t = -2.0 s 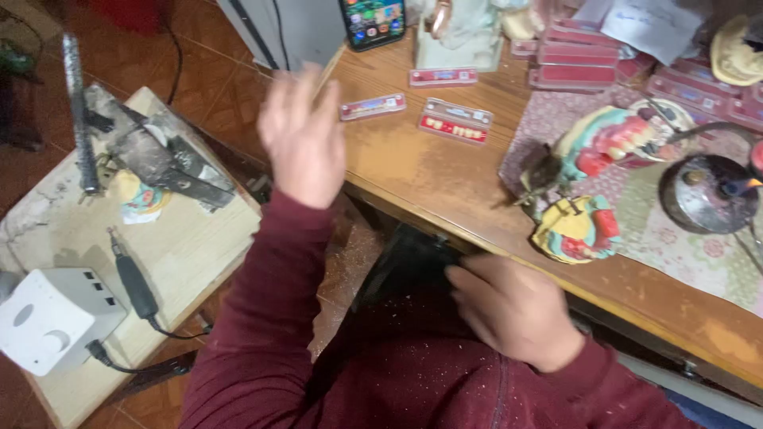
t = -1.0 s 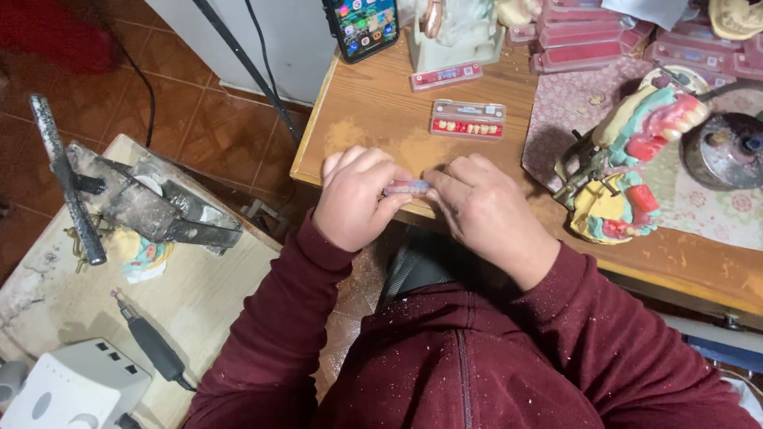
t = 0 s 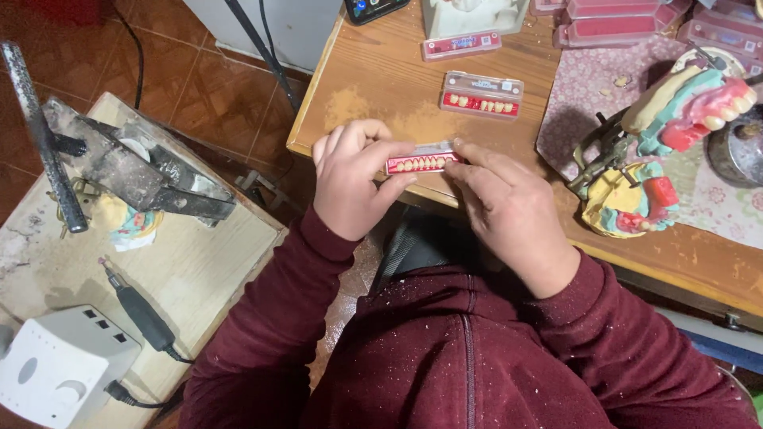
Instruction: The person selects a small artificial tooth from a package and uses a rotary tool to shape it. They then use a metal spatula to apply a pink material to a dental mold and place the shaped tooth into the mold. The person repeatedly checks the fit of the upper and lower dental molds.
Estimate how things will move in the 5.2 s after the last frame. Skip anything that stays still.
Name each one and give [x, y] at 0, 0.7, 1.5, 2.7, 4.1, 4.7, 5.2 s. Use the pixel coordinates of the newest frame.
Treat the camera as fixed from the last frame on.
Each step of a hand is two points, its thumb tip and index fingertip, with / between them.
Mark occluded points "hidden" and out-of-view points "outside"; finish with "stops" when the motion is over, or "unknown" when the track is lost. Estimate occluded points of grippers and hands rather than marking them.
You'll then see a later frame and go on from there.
clear plastic case of artificial teeth on a red strip: [421, 160] [425, 164] [425, 156] [429, 150] [375, 73] stops
small artificial tooth: hidden hidden hidden [442, 164] hidden [374, 291] hidden
left hand: [414, 179]/[408, 147] [416, 186]/[412, 164] [418, 179]/[416, 149] [425, 171]/[436, 161] [406, 172]/[394, 168] [370, 309]/[368, 295] [243, 328]/[246, 323]
right hand: [453, 181]/[453, 164] [459, 175]/[461, 159] [455, 172]/[455, 160] [451, 171]/[456, 168] [445, 190]/[446, 171] [387, 292]/[383, 297] [367, 379]/[349, 378]

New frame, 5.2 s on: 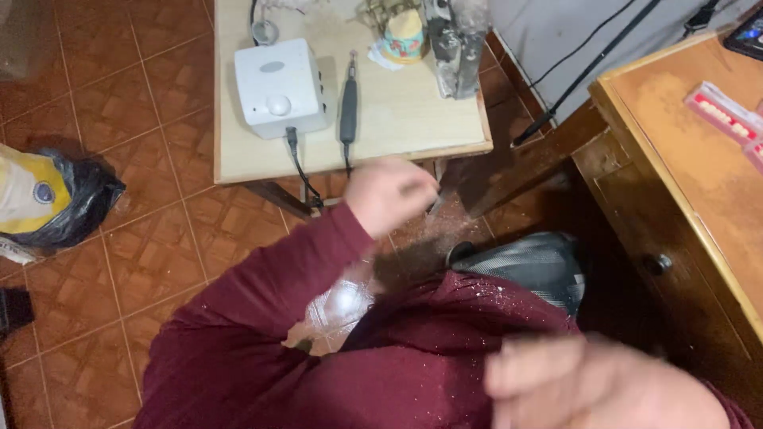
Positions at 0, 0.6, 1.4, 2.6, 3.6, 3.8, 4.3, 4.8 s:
small artificial tooth: hidden hidden hidden [457, 184] [456, 200] stops
dark rotary handpiece with pink bit: [348, 107] [345, 106] [477, 157] [496, 180] [473, 207] stops
left hand: [430, 189]/[428, 188] [357, 132]/[355, 130] [331, 129]/[331, 125] [453, 197]/[452, 179] [459, 204]/[453, 191] stops
right hand: [523, 302]/[501, 290] [489, 257]/[514, 241] [459, 145]/[465, 124] [463, 188]/[460, 198] [443, 220]/[468, 217] [445, 221]/[468, 217] [446, 219]/[476, 217] [445, 215]/[479, 213]

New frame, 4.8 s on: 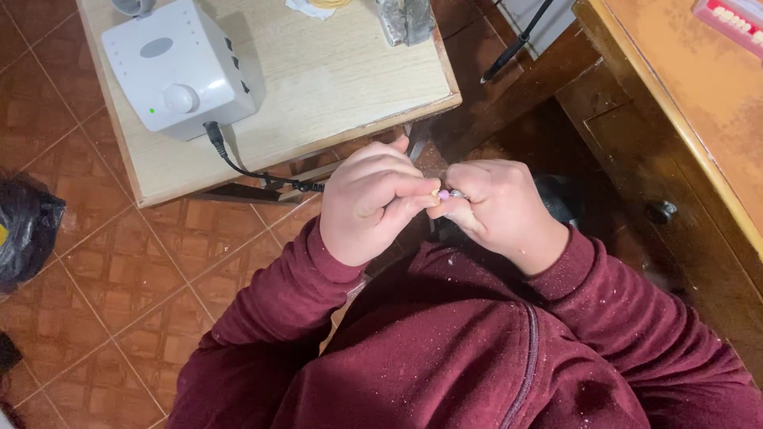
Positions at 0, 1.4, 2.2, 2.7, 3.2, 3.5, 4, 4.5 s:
dark rotary handpiece with pink bit: [458, 195] [455, 198] [456, 197] [454, 199] [453, 197] [485, 179] [475, 184] [521, 180]
left hand: [435, 198]/[425, 189] [436, 208]/[435, 194] [432, 198]/[429, 189] [437, 206]/[434, 194] [432, 195]/[429, 186] [428, 188]/[423, 173] [423, 196]/[437, 179] [269, 103]/[267, 104]
right hand: [424, 210]/[465, 198] [425, 220]/[466, 201] [423, 213]/[462, 200] [428, 211]/[440, 207] [425, 206]/[445, 203] [437, 185]/[434, 184] [441, 193]/[437, 193] [480, 152]/[499, 149]

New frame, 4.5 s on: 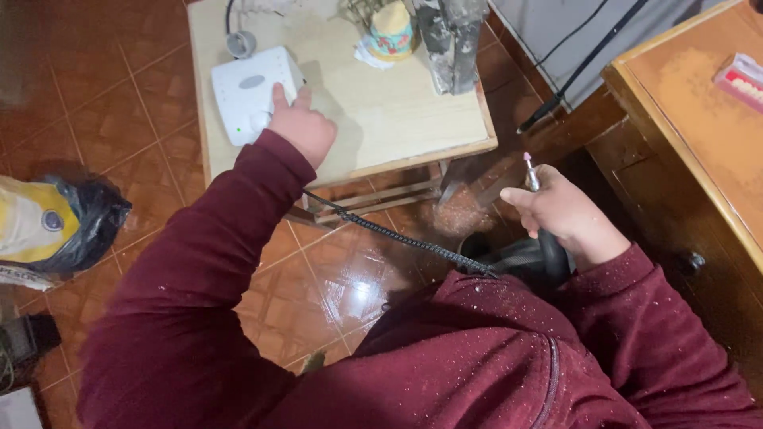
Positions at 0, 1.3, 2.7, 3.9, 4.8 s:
dark rotary handpiece with pink bit: [542, 220] [321, 109] hidden hidden hidden
left hand: [316, 136]/[314, 138] [348, 140]/[338, 138] outside outside outside
right hand: [504, 192]/[522, 190] [477, 237]/[495, 205] outside outside outside

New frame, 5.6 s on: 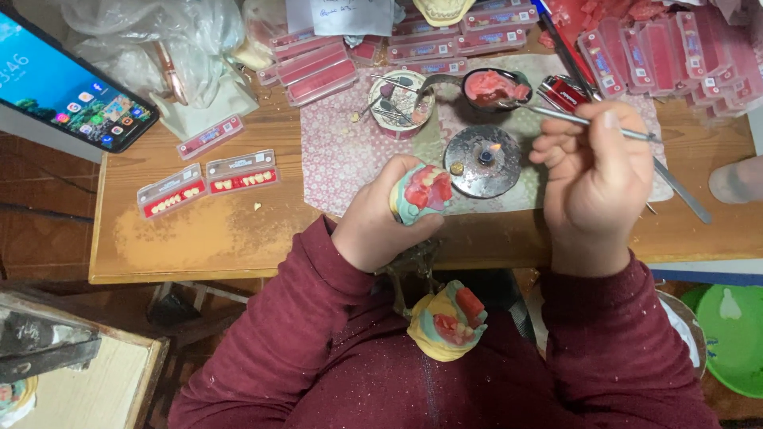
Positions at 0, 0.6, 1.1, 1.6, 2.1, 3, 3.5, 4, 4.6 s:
thin metal wax spatula: [584, 122] [501, 230] [557, 166] [562, 167] [565, 169] [491, 229] [481, 232] [490, 230] [510, 240]
left hand: [441, 221]/[428, 174] [440, 224]/[425, 175] [440, 223]/[432, 178] [440, 227]/[434, 186] stops
right hand: [615, 112]/[587, 117] [506, 221]/[495, 220] [574, 155]/[554, 155] [575, 158]/[555, 154] [580, 158]/[559, 155] [517, 231]/[480, 223] [497, 230]/[469, 222] [508, 221]/[478, 218] [531, 231]/[495, 231]

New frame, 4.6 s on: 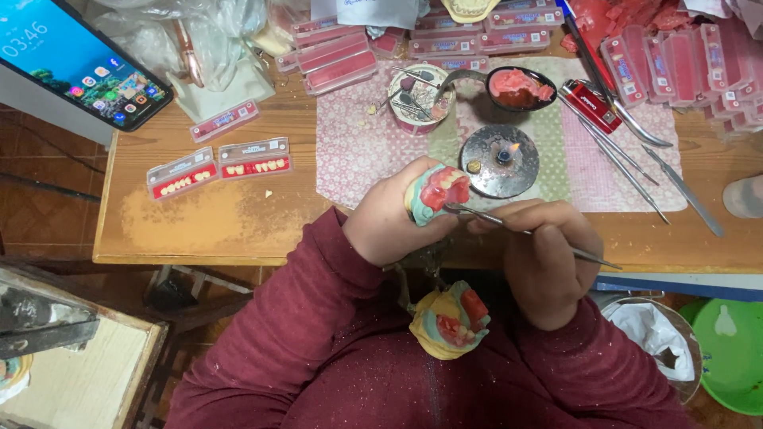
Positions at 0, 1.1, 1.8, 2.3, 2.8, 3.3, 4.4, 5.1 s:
hinged articulator with upper and lower dental molds: [434, 260] [433, 260] [436, 259] [437, 256] [378, 268] [169, 353] [154, 354] [242, 309]
thin metal wax spatula: [533, 237] [510, 236] [615, 139] [657, 155] [570, 177] [567, 194] stops
left hand: [456, 223]/[453, 186] [455, 222]/[452, 184] [457, 222]/[457, 184] [457, 221]/[453, 181] [385, 225]/[377, 180] [141, 311]/[122, 276] [139, 311]/[129, 269] [243, 264]/[242, 218]
right hand: [553, 230]/[514, 228] [519, 228]/[490, 219] [614, 133]/[592, 126] [651, 152]/[630, 138] [581, 182]/[580, 177] [386, 300]/[389, 239] [246, 215]/[237, 203] [334, 197]/[338, 191]

